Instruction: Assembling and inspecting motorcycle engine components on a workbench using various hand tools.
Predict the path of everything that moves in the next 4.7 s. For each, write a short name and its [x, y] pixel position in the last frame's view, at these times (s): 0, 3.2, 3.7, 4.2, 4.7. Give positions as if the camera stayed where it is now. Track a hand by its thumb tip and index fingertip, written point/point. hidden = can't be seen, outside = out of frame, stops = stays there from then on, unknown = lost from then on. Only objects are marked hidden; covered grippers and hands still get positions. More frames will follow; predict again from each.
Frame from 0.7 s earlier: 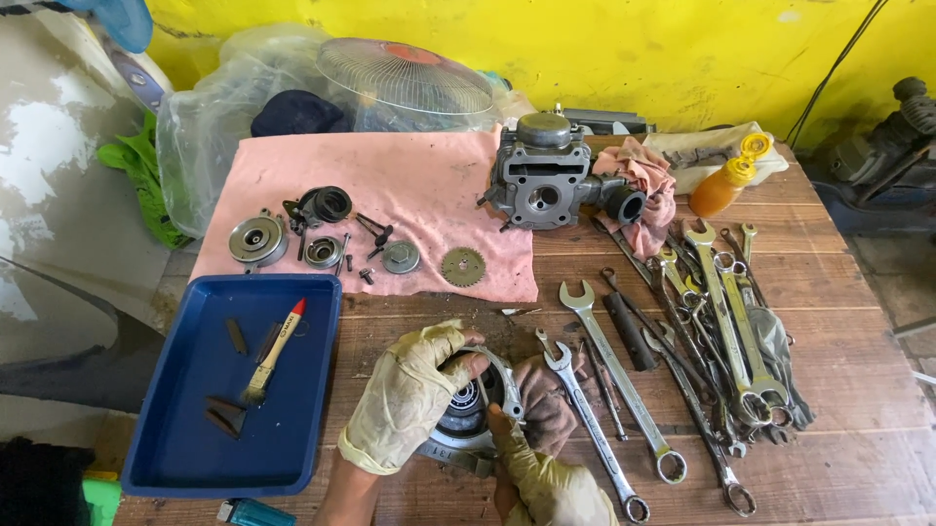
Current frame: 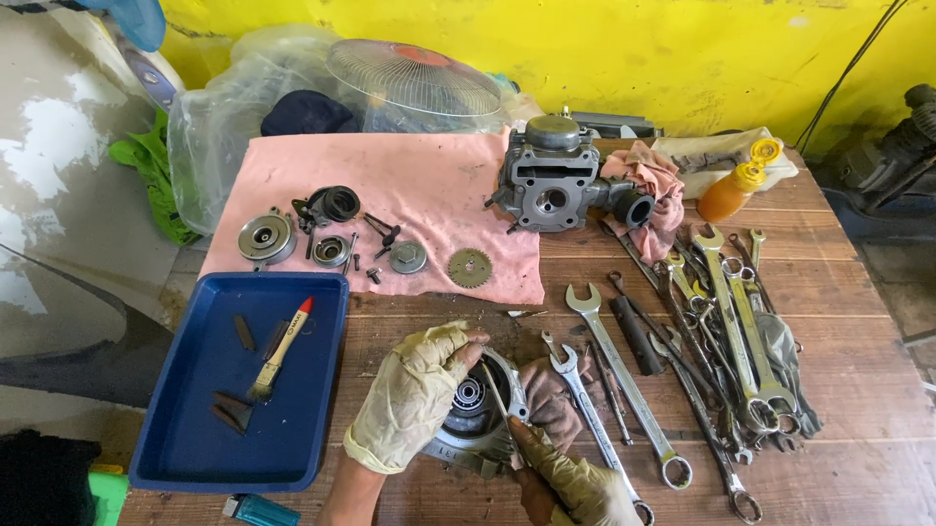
long L-shaped hex key: [497, 399] [510, 379] [517, 355] [488, 321] [486, 328]
right hand: [525, 478]/[512, 428] [590, 427]/[547, 381] [606, 344]/[558, 333] [518, 274]/[472, 259] [498, 291]/[489, 288]

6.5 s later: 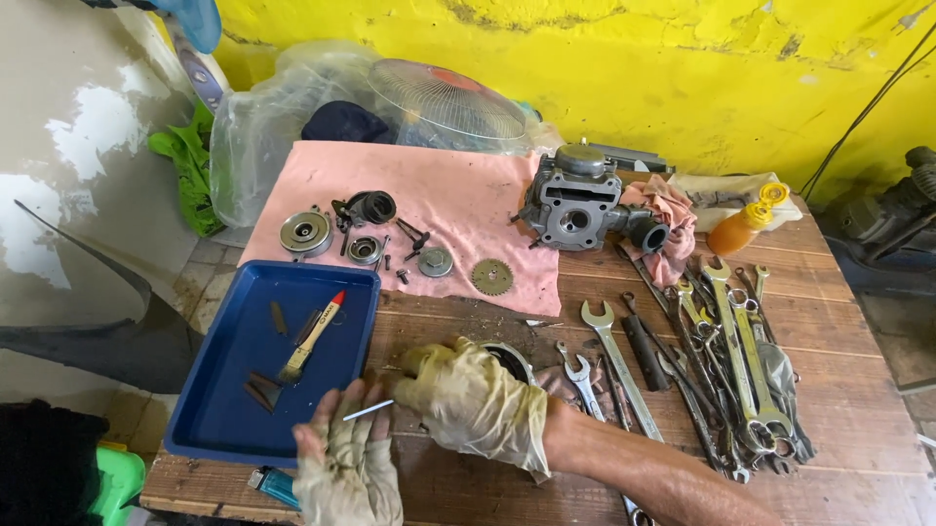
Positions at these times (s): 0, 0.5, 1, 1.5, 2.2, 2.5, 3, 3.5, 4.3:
finned cylinder head with round bearing opening: [497, 383] [463, 412] [477, 403] [485, 392] stops
long L-shaped hex key: [366, 412] [392, 437] [425, 407] [558, 363] [550, 342] [539, 352] [523, 351] [513, 357] [514, 341]
left hand: [312, 429]/[339, 394] [360, 467]/[364, 442] [357, 441]/[369, 417] [447, 363]/[437, 355] [489, 357]/[492, 347] [456, 339]/[478, 333] [485, 363]/[500, 346] [506, 375]/[508, 357] [514, 366]/[515, 346]
right hand: [416, 406]/[405, 397] [429, 399]/[415, 402] [485, 369]/[476, 359] [605, 373]/[614, 353] [543, 334]/[539, 328] [534, 350]/[529, 332] [511, 379]/[530, 328] [535, 363]/[524, 353] [505, 353]/[512, 340]

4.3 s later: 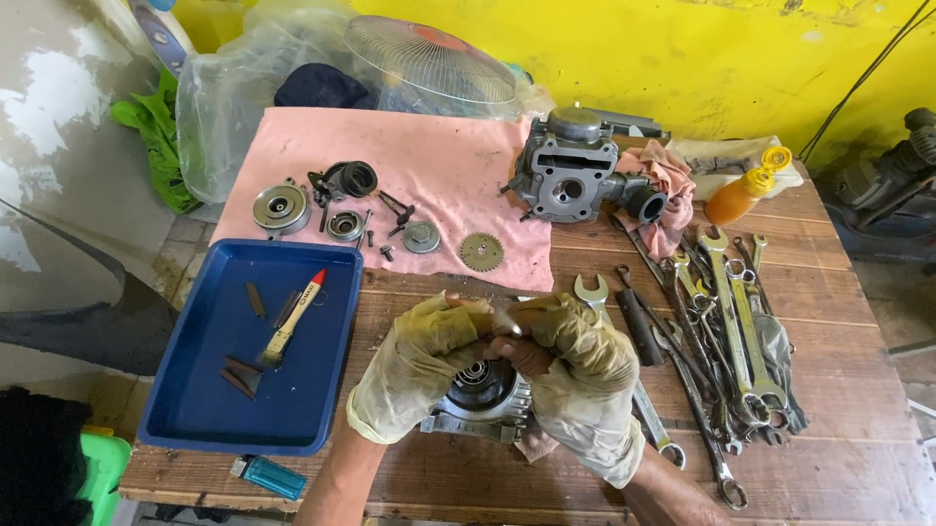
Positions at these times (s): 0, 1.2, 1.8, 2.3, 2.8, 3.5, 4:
long L-shaped hex key: [506, 327] [518, 343] [514, 340] [527, 333] [514, 362] [504, 335] [518, 356]
left hand: [506, 354]/[507, 332] [507, 342]/[507, 330] [512, 347]/[499, 330] [473, 349]/[477, 336] [376, 319]/[435, 302] [472, 364]/[488, 335] [471, 359]/[484, 340]
right hand: [497, 341]/[504, 328] [494, 337]/[488, 332] [484, 351]/[492, 328] [499, 345]/[504, 333] [524, 357]/[489, 336] [493, 344]/[482, 331] [490, 346]/[483, 335]

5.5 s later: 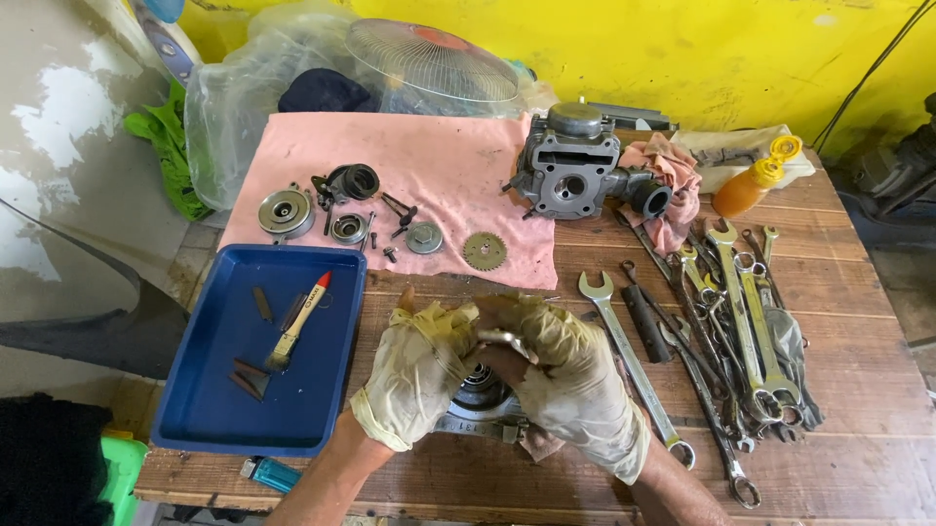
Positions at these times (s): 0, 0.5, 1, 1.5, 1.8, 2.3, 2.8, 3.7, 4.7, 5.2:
long L-shaped hex key: [502, 339] [515, 352] [642, 364] [581, 375] [565, 384] stops
small dark bolt: hidden hidden hidden [478, 425] [467, 450] [477, 453] hidden hidden [515, 261] [515, 261]
left hand: [411, 290]/[456, 304] [435, 317]/[470, 317] [484, 346]/[475, 347] [479, 424]/[484, 415] [466, 446]/[474, 440] [491, 455]/[508, 473] [496, 448]/[497, 435] [471, 457]/[486, 436] [455, 380]/[453, 365] [470, 351]/[467, 319]
right hand: [482, 348]/[478, 310] [489, 351]/[488, 324] [646, 366]/[626, 352] [566, 384]/[560, 350] [555, 393]/[560, 348] [558, 397]/[563, 369] [524, 459]/[531, 442] [538, 280]/[539, 291] [510, 297]/[506, 298] [498, 361]/[493, 340]

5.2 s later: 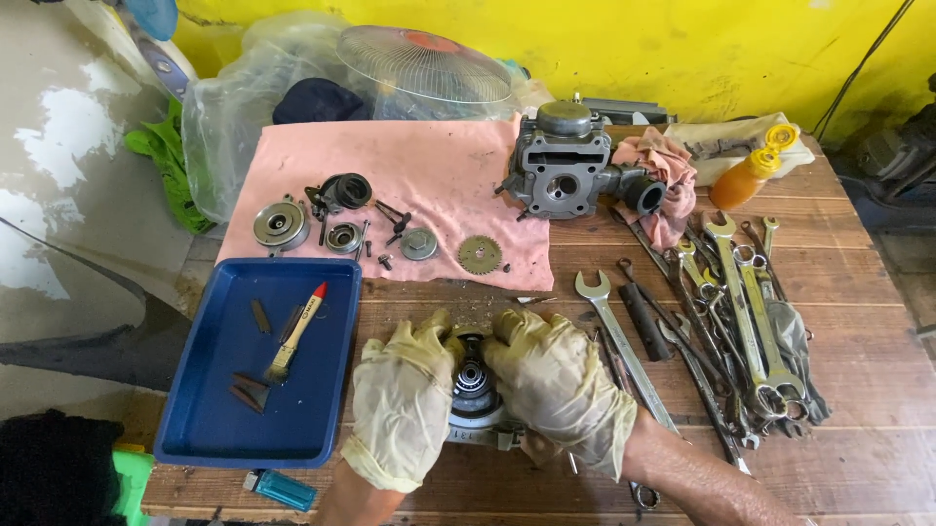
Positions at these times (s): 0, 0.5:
left hand: [463, 360]/[461, 326] [456, 383]/[462, 333]
right hand: [493, 368]/[487, 347] [546, 422]/[535, 312]

